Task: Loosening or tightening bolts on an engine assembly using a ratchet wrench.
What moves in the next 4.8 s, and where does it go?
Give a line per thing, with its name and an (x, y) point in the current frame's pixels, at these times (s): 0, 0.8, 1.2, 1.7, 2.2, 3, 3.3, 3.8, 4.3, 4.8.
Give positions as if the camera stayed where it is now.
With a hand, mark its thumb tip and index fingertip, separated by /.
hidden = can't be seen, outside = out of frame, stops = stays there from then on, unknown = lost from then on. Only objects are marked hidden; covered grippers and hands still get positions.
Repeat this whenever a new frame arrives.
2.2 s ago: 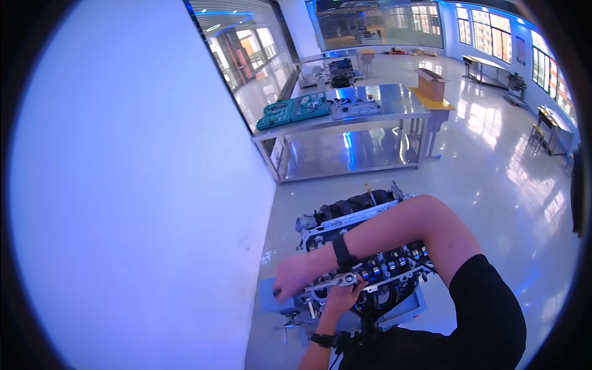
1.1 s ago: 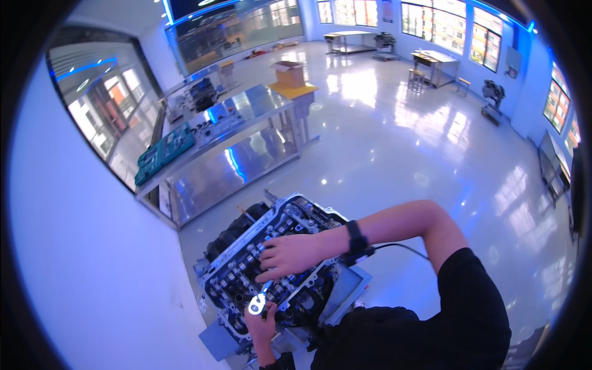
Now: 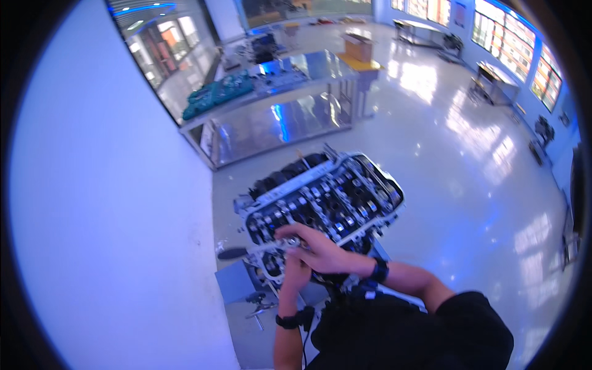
ratchet wrench with black handle and socket extension: (262, 248) (340, 256) (311, 215) (243, 267) (321, 265) (244, 243) (288, 287) (322, 229) (281, 202) (243, 239)
left hand: (302, 255)/(302, 246) (306, 251)/(304, 247) (298, 255)/(295, 249) (293, 255)/(283, 252) (295, 259)/(291, 250) (297, 251)/(293, 244) (289, 250)/(284, 245) (295, 253)/(293, 245) stops
right hand: (284, 249)/(273, 230) (298, 252)/(300, 238) (299, 249)/(296, 242) (284, 256)/(283, 246) (300, 254)/(291, 248) (293, 244)/(286, 235) (291, 252)/(280, 242) (296, 249)/(295, 239) (296, 249)/(293, 238) (293, 245)/(287, 233)

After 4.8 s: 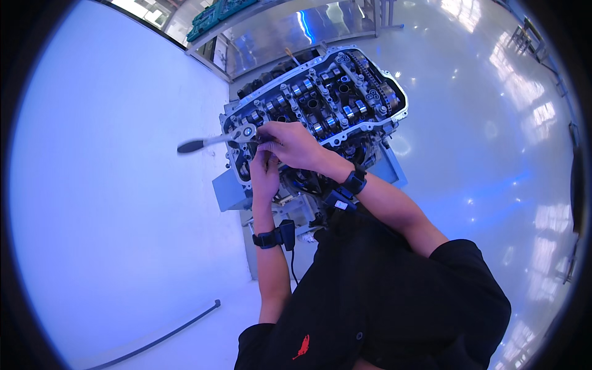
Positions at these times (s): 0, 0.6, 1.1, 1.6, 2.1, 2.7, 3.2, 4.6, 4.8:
ratchet wrench with black handle and socket extension: (216, 140) (301, 144) (242, 102) (222, 181) (274, 135) (214, 146) (288, 154) (299, 179) (303, 128)
left hand: (275, 153)/(274, 144) (273, 153)/(270, 146) (273, 151)/(271, 145) (270, 154)/(268, 147) (272, 159)/(271, 159) (277, 155)/(275, 145) (273, 158)/(270, 150) (282, 154)/(275, 146) (283, 160)/(275, 149)
right hand: (265, 145)/(260, 132) (261, 157)/(257, 143) (265, 142)/(263, 134) (253, 155)/(251, 142) (259, 159)/(255, 152) (260, 147)/(258, 134) (263, 151)/(253, 141) (265, 153)/(261, 139) (267, 150)/(268, 140)

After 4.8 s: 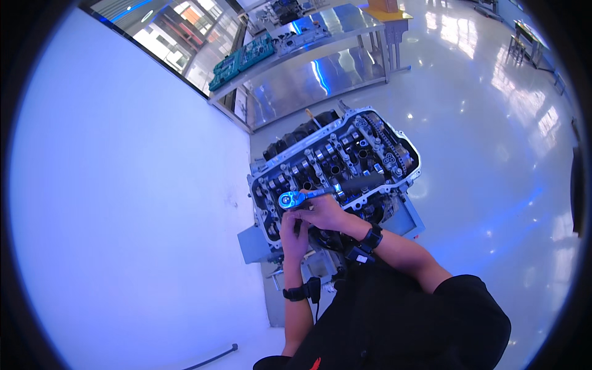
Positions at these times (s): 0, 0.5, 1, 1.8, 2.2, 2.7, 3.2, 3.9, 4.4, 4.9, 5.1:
ratchet wrench with black handle and socket extension: (326, 191) (242, 235) (324, 195) (278, 258) (305, 257) (280, 165) (302, 255) (262, 196) (295, 163) (261, 237) (307, 255)
right hand: (294, 214)/(294, 204) (279, 226)/(270, 213) (292, 215)/(293, 202) (295, 204)/(292, 197) (294, 224)/(291, 215) (287, 208)/(282, 198) (295, 223)/(289, 213) (289, 229)/(293, 221) (287, 214)/(288, 199) (287, 233)/(292, 223) (296, 223)/(294, 214)

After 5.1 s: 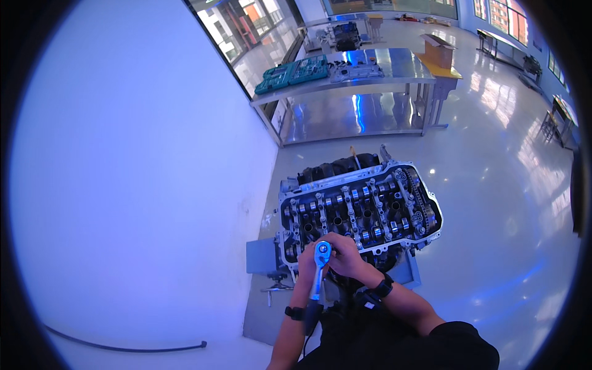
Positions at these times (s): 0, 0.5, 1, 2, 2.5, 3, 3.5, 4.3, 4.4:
ratchet wrench with black handle and socket extension: (317, 283) (341, 197) (368, 278) (289, 220) (279, 220) (260, 235) (261, 223) (255, 242) (255, 243)
left hand: (335, 252)/(329, 246) (335, 253)/(331, 245) (338, 254)/(337, 246) (339, 248)/(332, 239) (307, 251)/(296, 232) (257, 239)/(263, 227) (230, 202)/(234, 206) (215, 231)/(222, 236) (215, 231)/(221, 237)
right hand: (320, 252)/(321, 243) (311, 239)/(312, 224) (332, 250)/(329, 239) (323, 239)/(320, 227) (317, 237)/(315, 228) (297, 248)/(293, 237) (284, 246)/(288, 239) (282, 247)/(284, 249) (282, 248)/(284, 249)

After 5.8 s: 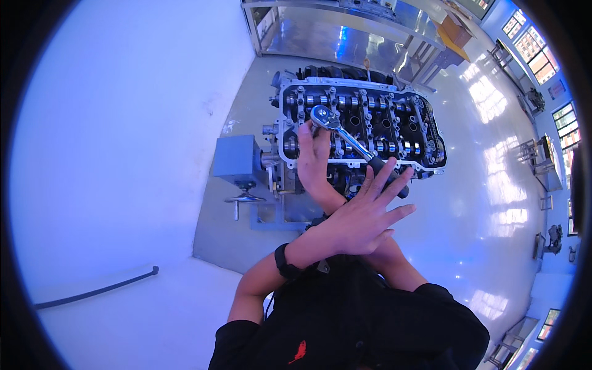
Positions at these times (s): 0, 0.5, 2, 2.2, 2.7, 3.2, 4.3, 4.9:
ratchet wrench with black handle and socket extension: (357, 147) (328, 174) (312, 82) (303, 85) (271, 100) (328, 169) (338, 113) (271, 88)
left hand: (388, 227)/(414, 207) (328, 161)/(334, 141) (320, 85)/(321, 63) (312, 78)/(321, 60) (266, 92)/(259, 88) (319, 221)/(335, 204) (297, 132)/(300, 124) (288, 128)/(286, 121)
right hand: (302, 127)/(303, 123) (284, 148)/(282, 135) (278, 145)/(284, 132) (275, 143)/(280, 137) (292, 135)/(292, 136) (289, 143)/(284, 133) (286, 145)/(294, 131) (283, 140)/(285, 129)

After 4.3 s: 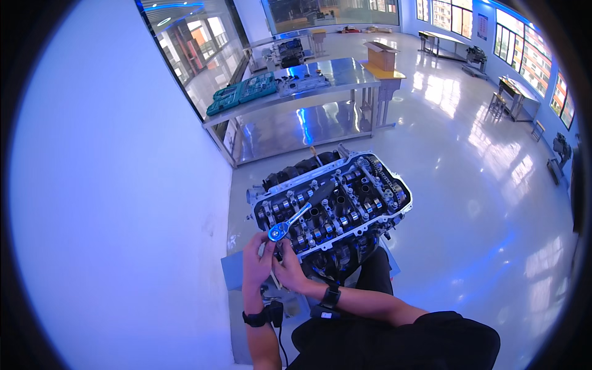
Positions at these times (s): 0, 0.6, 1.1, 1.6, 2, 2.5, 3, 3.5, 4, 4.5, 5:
ratchet wrench with black handle and socket extension: (301, 213) (244, 214) (286, 276) (286, 199) (239, 214) (310, 264) (284, 196) (227, 236) (313, 231) (252, 204) (274, 278)
left hand: (274, 241)/(274, 234) (267, 240)/(264, 235) (282, 245)/(276, 237) (287, 237)/(279, 235) (279, 235)/(274, 225) (285, 246)/(277, 240) (283, 236)/(280, 229) (273, 239)/(266, 233) (284, 242)/(278, 232) (280, 235)/(274, 233) (281, 244)/(277, 235)
right hand: (272, 253)/(274, 240) (268, 249)/(267, 241) (285, 250)/(281, 240) (283, 247)/(282, 238) (282, 243)/(279, 234) (283, 253)/(278, 241) (282, 246)/(282, 231) (280, 251)/(276, 239) (288, 247)/(282, 237) (281, 248)/(278, 235) (282, 250)/(279, 241)

